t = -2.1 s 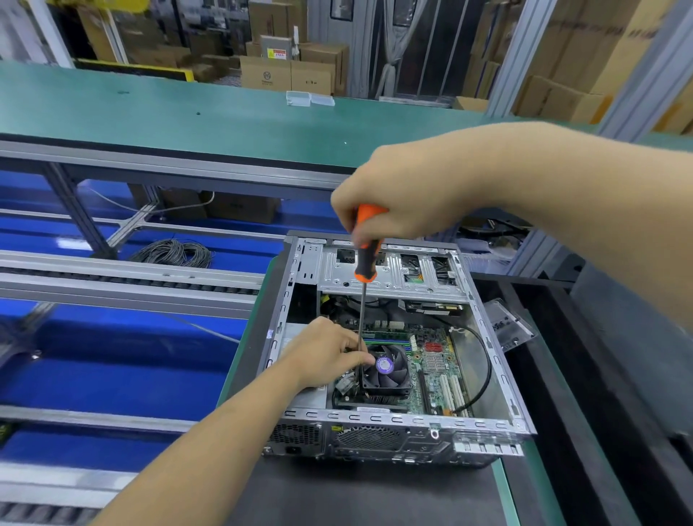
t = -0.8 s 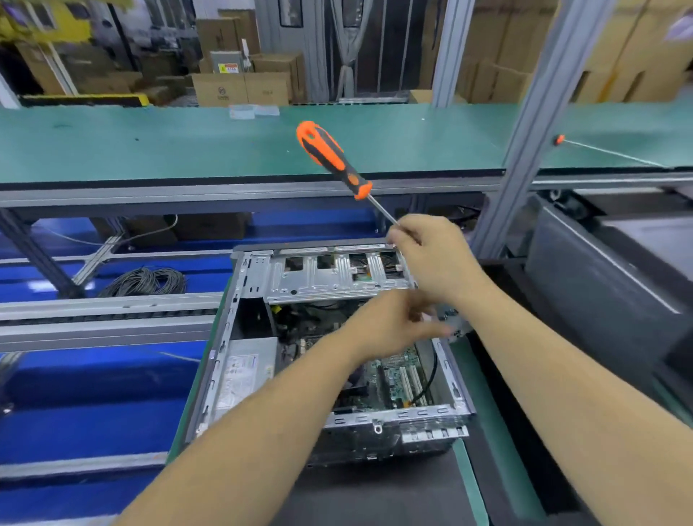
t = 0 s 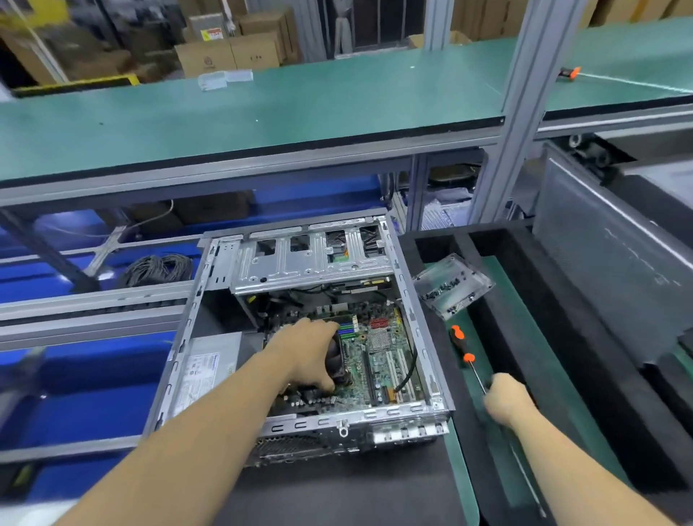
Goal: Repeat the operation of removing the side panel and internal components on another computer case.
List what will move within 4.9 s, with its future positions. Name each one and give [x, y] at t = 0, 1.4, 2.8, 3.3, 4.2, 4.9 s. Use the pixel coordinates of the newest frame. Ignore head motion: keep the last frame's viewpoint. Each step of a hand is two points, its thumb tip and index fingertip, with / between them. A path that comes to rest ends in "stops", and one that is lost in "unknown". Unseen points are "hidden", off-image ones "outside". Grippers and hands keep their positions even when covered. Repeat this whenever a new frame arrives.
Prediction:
orange and black screwdriver: [472, 365] hidden hidden hidden hidden [482, 408]
CPU cooler with black fan: [328, 360] [296, 307] [329, 328] [344, 332] [339, 297] [639, 382]
left hand: [331, 393]/[327, 347] [303, 312]/[284, 279] [293, 307]/[293, 313] [317, 369]/[311, 378] [300, 310]/[296, 305] [588, 350]/[588, 334]
right hand: [493, 400]/[493, 403] [281, 420]/[289, 420] [320, 323]/[356, 293] [337, 327]/[353, 331] [345, 280]/[375, 258] [627, 375]/[649, 367]

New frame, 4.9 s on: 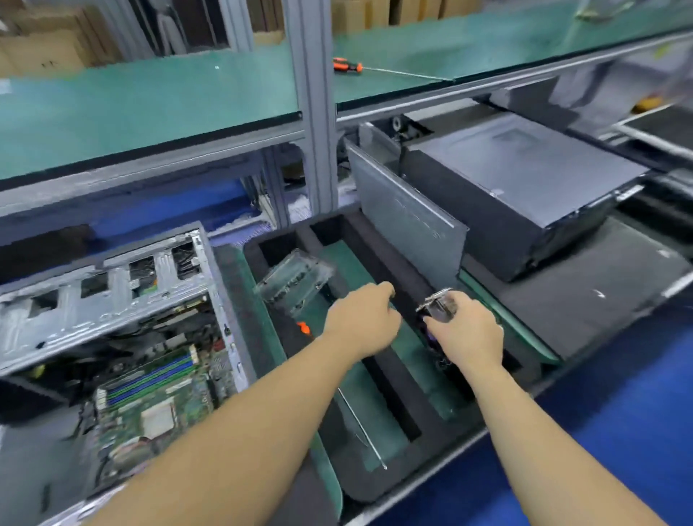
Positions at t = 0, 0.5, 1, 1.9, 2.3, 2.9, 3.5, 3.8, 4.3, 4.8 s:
CPU cooler with black fan: [437, 320] [413, 347] [422, 355] stops
square CPU chip: [158, 419] [158, 419] [158, 419] [158, 419] [158, 419] [158, 419] [158, 419] [161, 415] [135, 368] [217, 281]
left hand: [387, 309]/[390, 294] [343, 311]/[347, 303] [135, 361]/[139, 362] [154, 458]/[137, 427] [164, 438]/[153, 403] [157, 429]/[153, 410] [154, 428]/[147, 414] [155, 437]/[145, 415] [129, 384]/[127, 376] [221, 296]/[222, 281]
right hand: [427, 318]/[440, 305] [398, 351]/[424, 347] [228, 290]/[224, 302] [178, 433]/[179, 400] [183, 429]/[176, 406] [185, 405]/[185, 404] [159, 386]/[185, 389] [162, 392]/[176, 393] [118, 325]/[120, 360] [211, 307]/[214, 267]

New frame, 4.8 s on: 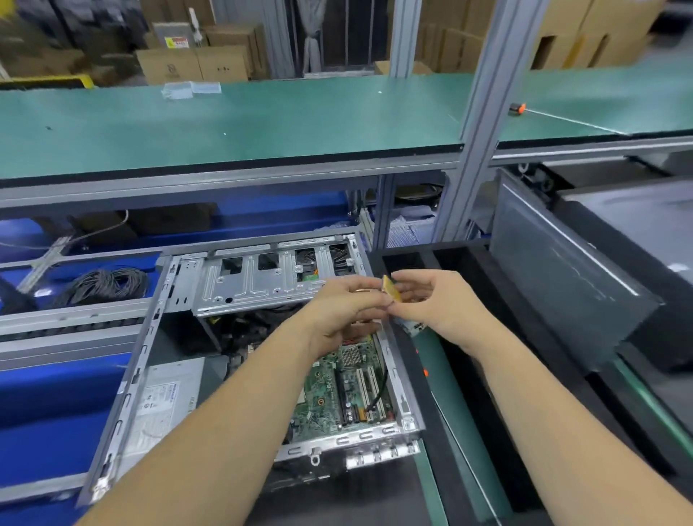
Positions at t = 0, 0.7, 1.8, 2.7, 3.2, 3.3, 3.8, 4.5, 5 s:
square CPU chip: [391, 289] [400, 355] hidden hidden hidden hidden hidden hidden hidden
left hand: [393, 303]/[391, 289] [283, 355]/[284, 355] [228, 348]/[232, 359] [234, 348]/[242, 356] [239, 348]/[245, 361] [239, 347]/[244, 360] [234, 350]/[244, 362] [253, 346]/[260, 345] [247, 340]/[257, 343]
right hand: [384, 310]/[388, 275] [408, 361]/[392, 351] [336, 337]/[336, 344] [338, 338]/[333, 346] [340, 339]/[335, 350] [340, 337]/[335, 349] [339, 336]/[333, 346] [323, 337]/[318, 336] [327, 338]/[318, 334]

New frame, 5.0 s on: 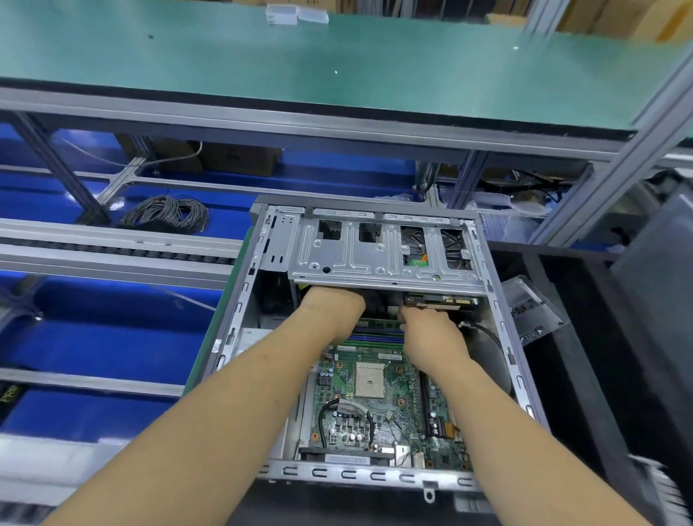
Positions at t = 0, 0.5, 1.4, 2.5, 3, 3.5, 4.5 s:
green RAM stick: [377, 324] [412, 320] [554, 353] hidden hidden hidden hidden
green motherboard: [387, 386] [387, 386] [387, 386] [387, 386] [387, 386] [392, 381] [388, 369]
left hand: [334, 315]/[342, 320] [386, 330]/[387, 331] [508, 316]/[495, 288] [361, 294]/[352, 304] [328, 320]/[330, 324] [344, 309]/[335, 319] [344, 317]/[334, 327]
right hand: [417, 333]/[406, 325] [445, 312]/[443, 297] [558, 363]/[588, 367] [516, 302]/[498, 294] [428, 392]/[433, 399] [430, 391]/[430, 390] [417, 370]/[426, 375]

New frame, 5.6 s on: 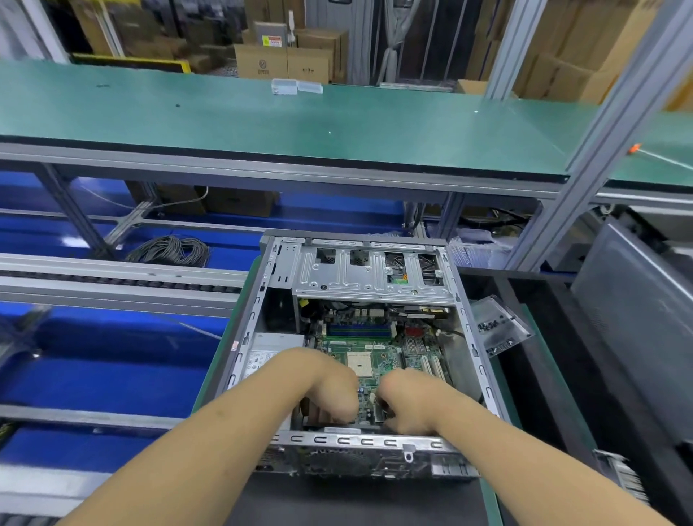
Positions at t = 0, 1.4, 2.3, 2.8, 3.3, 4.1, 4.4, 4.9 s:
green motherboard: [377, 367] [385, 365] [370, 355] [366, 346] [367, 326] [340, 339] [369, 336] [381, 346]
black internal cable: [468, 352] hidden hidden hidden hidden hidden hidden [463, 390]
left hand: [338, 410]/[333, 406] [349, 391]/[355, 377] [366, 372]/[365, 350] [350, 361]/[355, 335] [333, 321]/[329, 310] [342, 288]/[339, 312] [356, 347]/[348, 311] [342, 362]/[330, 332]
right hand: [389, 420]/[399, 413] [435, 342]/[423, 343] [374, 362]/[383, 354] [377, 341]/[382, 337] [361, 303]/[402, 326] [340, 324]/[360, 342] [352, 296]/[381, 321] [418, 336]/[437, 344]

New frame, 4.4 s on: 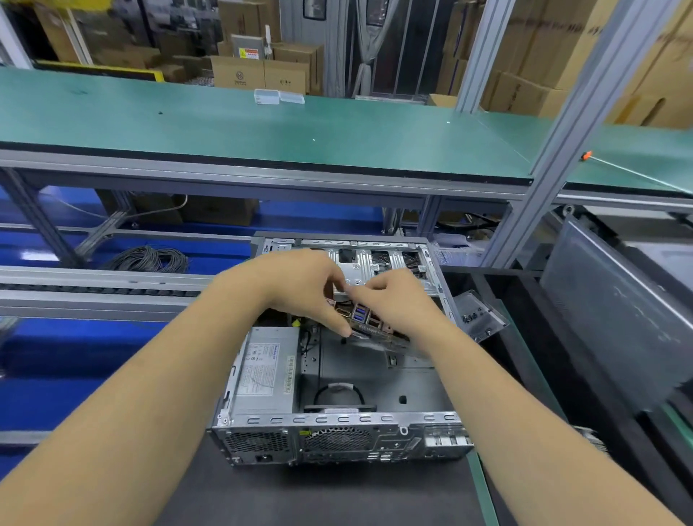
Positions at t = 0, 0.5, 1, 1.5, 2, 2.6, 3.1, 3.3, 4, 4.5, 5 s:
green motherboard: [363, 323] [374, 334] [377, 347] [385, 333] [386, 332] [418, 198] [455, 231] [478, 224] [630, 229] [573, 307] [543, 319]
black internal cable: hidden [450, 370] [478, 370] [432, 369] [432, 369] [432, 369] [432, 369] [432, 369] [432, 369] [432, 369] hidden
left hand: [353, 332]/[343, 301] [339, 349]/[326, 323] [329, 350]/[325, 333] [362, 326]/[348, 308] [370, 280]/[367, 258] [311, 134]/[342, 180] [378, 203]/[415, 191] [406, 196]/[442, 186] [486, 239]/[494, 244] [517, 265]/[506, 253] [516, 272]/[508, 263]
right hand: [346, 287]/[375, 308] [407, 324]/[424, 331] [442, 325]/[439, 325] [383, 256]/[382, 296] [362, 264]/[364, 271] [433, 128]/[434, 138] [553, 157]/[530, 167] [560, 228]/[541, 247] [688, 167]/outside [597, 268]/[593, 265] [561, 292]/[554, 284]

